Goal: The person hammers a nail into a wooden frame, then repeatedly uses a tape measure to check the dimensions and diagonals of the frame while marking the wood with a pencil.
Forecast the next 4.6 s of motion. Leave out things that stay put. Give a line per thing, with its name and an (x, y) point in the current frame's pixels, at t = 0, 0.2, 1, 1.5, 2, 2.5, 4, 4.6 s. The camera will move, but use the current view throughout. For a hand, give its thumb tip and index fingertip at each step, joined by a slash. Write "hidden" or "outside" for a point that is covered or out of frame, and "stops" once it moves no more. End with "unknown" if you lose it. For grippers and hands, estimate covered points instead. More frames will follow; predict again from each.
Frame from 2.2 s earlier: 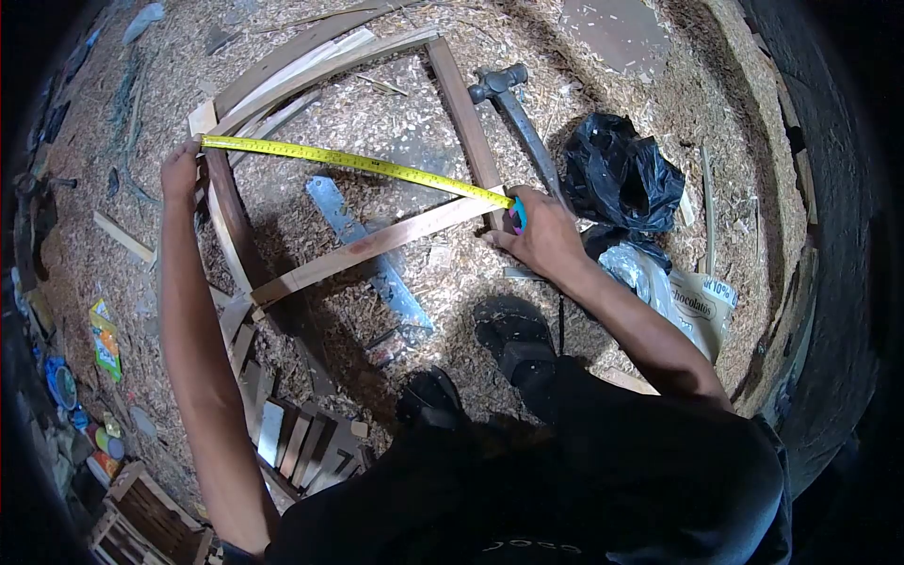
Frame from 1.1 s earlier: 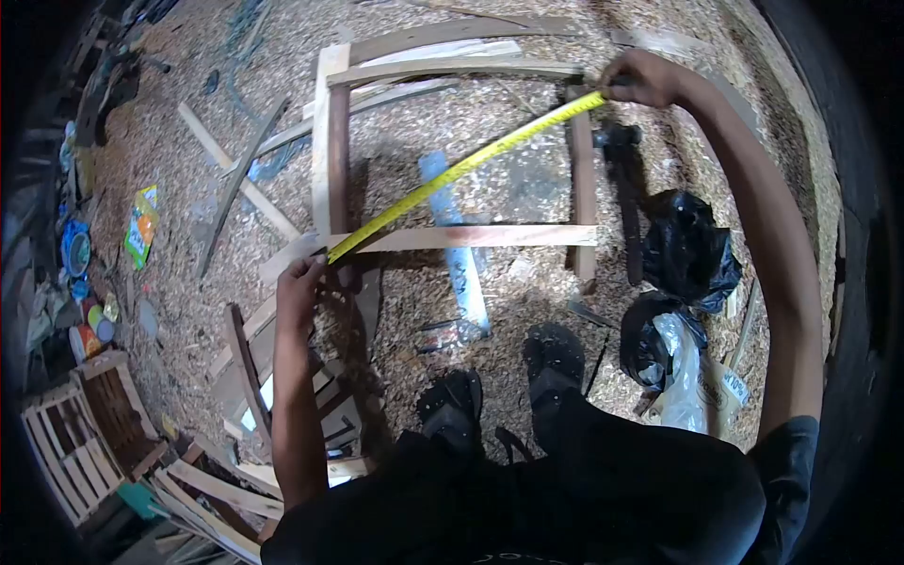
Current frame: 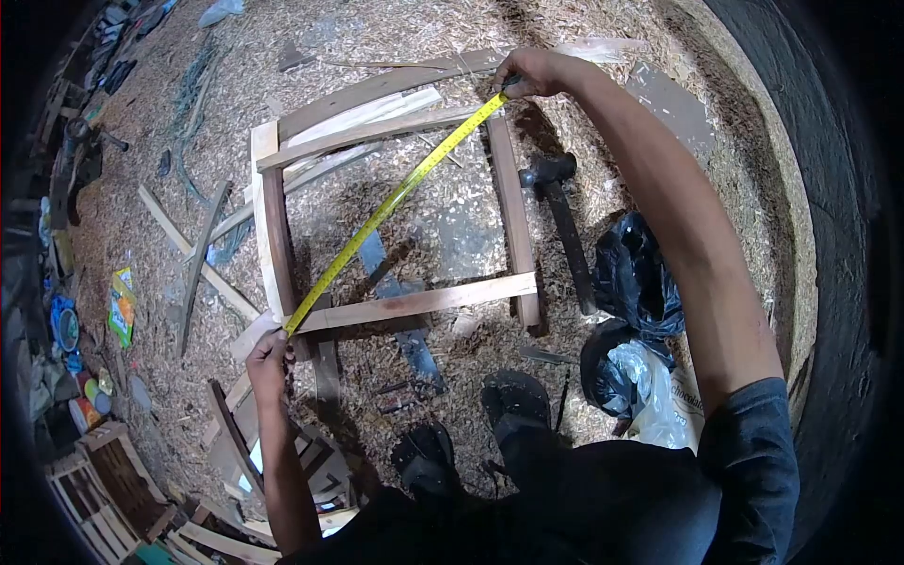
blue tape measure with yellow blade: (510, 85) (512, 85) (469, 386) (491, 360) (498, 357) stops
left hand: (280, 332)/(287, 338) (281, 332)/(289, 345) (441, 395)/(442, 390) (283, 344)/(265, 321) (290, 337)/(288, 321) (299, 348)/(294, 318) (411, 406)/(405, 375) (363, 370)/(354, 348)
right hand: (510, 98)/(497, 91) (512, 97)/(498, 89) (463, 401)/(461, 380) (489, 348)/(485, 325) (507, 302)/(500, 280) (527, 311)/(551, 262) (442, 402)/(433, 378) (408, 376)/(396, 346)

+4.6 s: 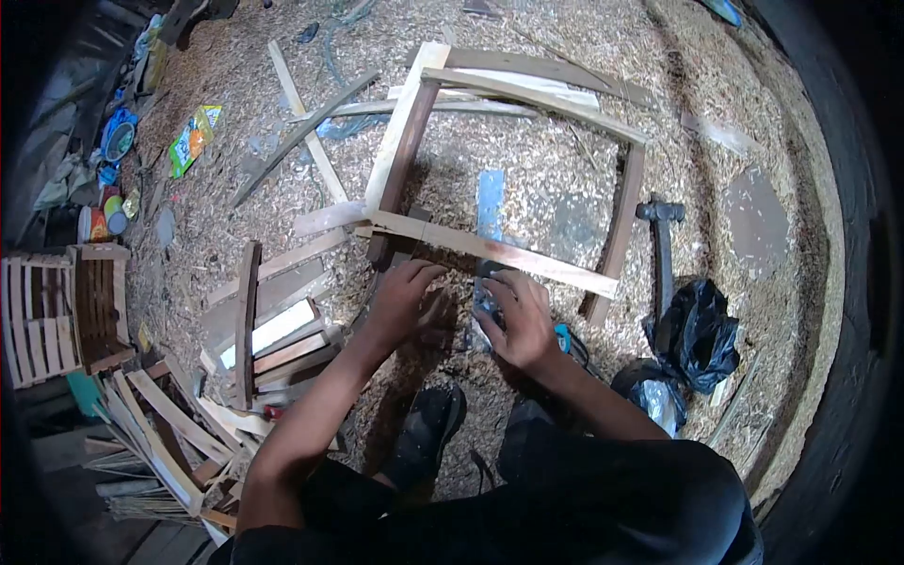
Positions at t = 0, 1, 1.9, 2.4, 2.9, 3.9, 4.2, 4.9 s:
rectangular wooden frame: (511, 175) (511, 175) (511, 175) (511, 175) (511, 175) (511, 175) (517, 178) (510, 152)
small metal nail: hidden hidden hidden (664, 395) (627, 281) (616, 282) (614, 287) (616, 229)
left hand: (437, 294)/(443, 268) (643, 348)/(657, 336) (615, 416)/(658, 393) (653, 396)/(664, 387) (622, 284)/(625, 275) (608, 282)/(614, 272) (611, 285)/(614, 280) (611, 231)/(613, 223)
right hand: (484, 316)/(492, 282) (657, 366)/(676, 352) (647, 418)/(656, 412) (665, 405)/(671, 400) (661, 321)/(679, 302) (660, 304)/(679, 287) (662, 296)/(687, 283) (597, 268)/(611, 263)

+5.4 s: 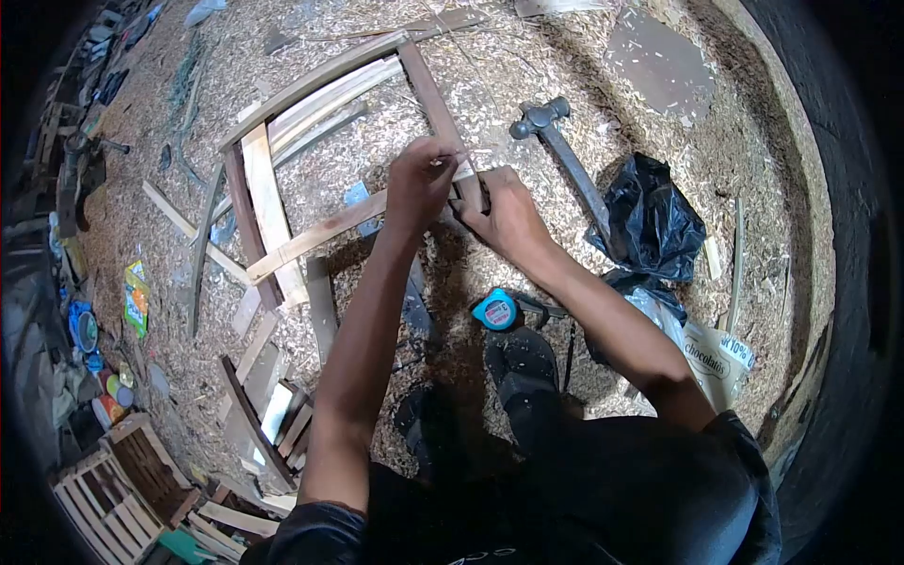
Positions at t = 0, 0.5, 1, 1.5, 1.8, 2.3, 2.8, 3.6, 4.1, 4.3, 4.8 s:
ball-peen hammer: (568, 158) (553, 141) (540, 135) (505, 137) (500, 136) (498, 150) (517, 139) (504, 136) (503, 138) (513, 138) (495, 140)
left hand: (458, 157)/(455, 150) (456, 157)/(453, 150) (457, 160)/(452, 149) (455, 160)/(454, 149) (455, 160)/(456, 148) (455, 158)/(456, 148) (463, 160)/(458, 153) (461, 160)/(452, 154) (465, 164)/(455, 159) (463, 173)/(454, 158) (460, 181)/(453, 160)
right hand: (467, 209)/(479, 185) (543, 170)/(564, 137) (551, 155)/(539, 163) (523, 165)/(528, 163) (521, 166)/(525, 162) (516, 177)/(518, 171) (532, 168)/(531, 168) (517, 165)/(519, 160) (519, 167)/(521, 164) (529, 166)/(530, 163) (514, 165)/(515, 158)

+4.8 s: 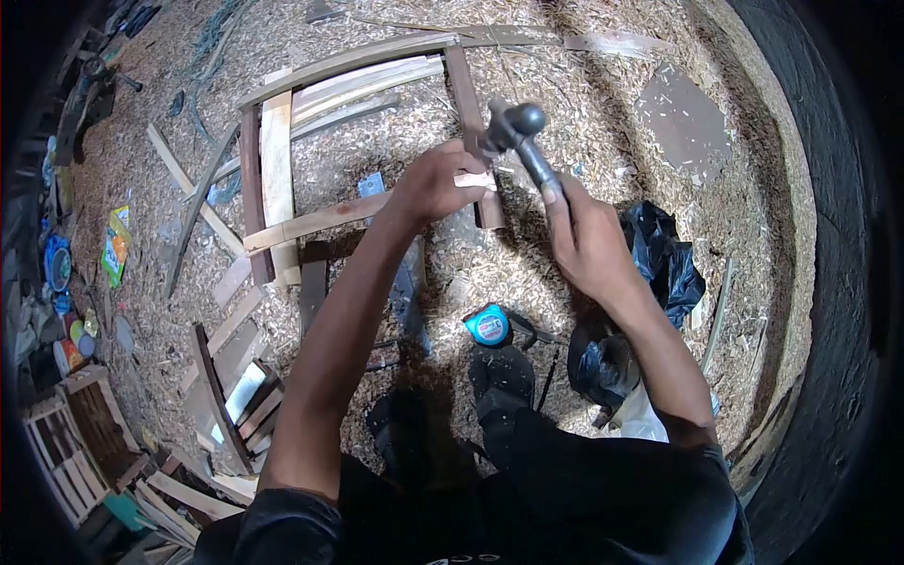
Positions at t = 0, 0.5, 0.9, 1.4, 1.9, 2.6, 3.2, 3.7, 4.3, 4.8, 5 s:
ball-peen hammer: (537, 165) (538, 177) (527, 176) (540, 184) (549, 175) (561, 171) (559, 175) (535, 170) (530, 175) (531, 187) (564, 171)
left hand: (484, 195)/(481, 172) (484, 193)/(481, 170) (488, 193)/(488, 168) (484, 194)/(482, 173) (481, 194)/(478, 173) (490, 196)/(460, 193) stops
right hand: (552, 194)/(551, 187) (545, 206)/(546, 200) (548, 203)/(547, 192) (547, 205)/(549, 200) (552, 204)/(558, 208) (551, 202)/(559, 191) (548, 207)/(559, 201) (543, 199)/(554, 193) (539, 201)/(552, 201) (533, 213)/(549, 212) (542, 204)/(554, 200)

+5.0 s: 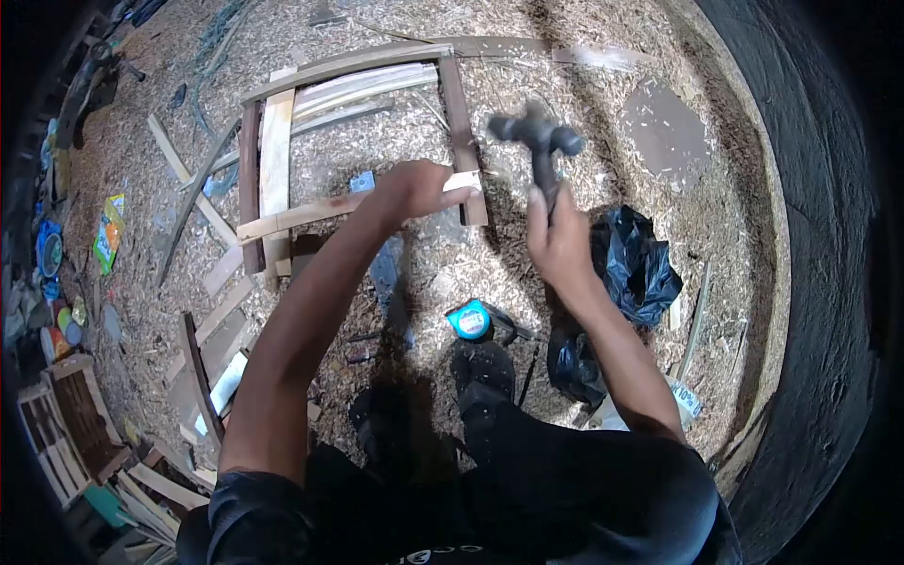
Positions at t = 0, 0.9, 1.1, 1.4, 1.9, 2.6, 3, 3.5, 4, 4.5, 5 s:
rectangular wooden frame: (352, 137) (352, 138) (351, 137) (352, 137) (352, 135) (350, 133) (346, 144) (345, 172) (334, 176) (324, 186) (334, 180)
ball-peen hammer: (544, 171) (528, 165) (508, 177) (508, 171) (530, 175) (520, 201) stops
left hand: (473, 195)/(444, 190) (472, 198)/(445, 191) (472, 189)/(444, 182) (471, 196)/(444, 187) (448, 202)/(437, 183) (340, 209)/(336, 202) (335, 237)/(335, 219) (230, 304)/(222, 277) (380, 322)/(380, 300) (265, 287)/(241, 258) (268, 294)/(259, 275)
right hand: (522, 201)/(534, 198) (526, 191)/(537, 187) (516, 200)/(529, 192) (514, 196)/(531, 196) (531, 196)/(546, 194) (462, 217)/(484, 178) (464, 227)/(490, 189) (481, 241)/(506, 205) (452, 339)/(454, 304) (433, 258)/(432, 198) (470, 234)/(475, 179)

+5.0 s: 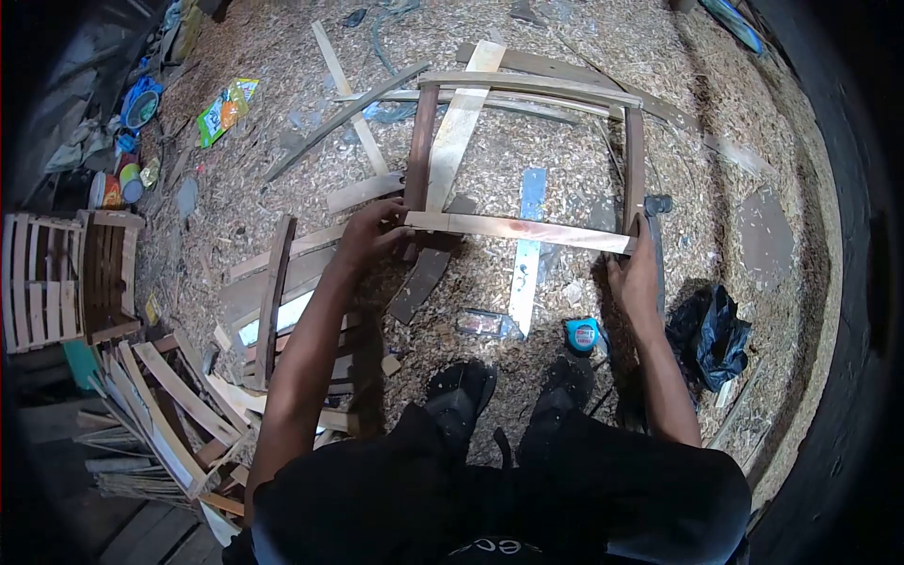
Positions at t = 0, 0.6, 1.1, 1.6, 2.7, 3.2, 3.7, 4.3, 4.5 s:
rectangular wooden frame: (525, 161) (559, 174) (564, 175) (572, 177) (565, 182) (555, 184) (561, 177) stops
left hand: (409, 233)/(406, 212) (427, 239)/(421, 213) (429, 237)/(425, 208) (454, 236)/(444, 182) (452, 238)/(422, 198) (439, 232)/(424, 206) (441, 238)/(424, 210) (448, 247)/(441, 203) (438, 235)/(439, 200)
right hand: (619, 259)/(643, 216) (641, 283)/(670, 246) (628, 283)/(662, 255) (632, 285)/(662, 264) (636, 299)/(651, 276) (625, 311)/(642, 281) (636, 296)/(650, 275) (638, 290)/(652, 270) (640, 268)/(685, 238)

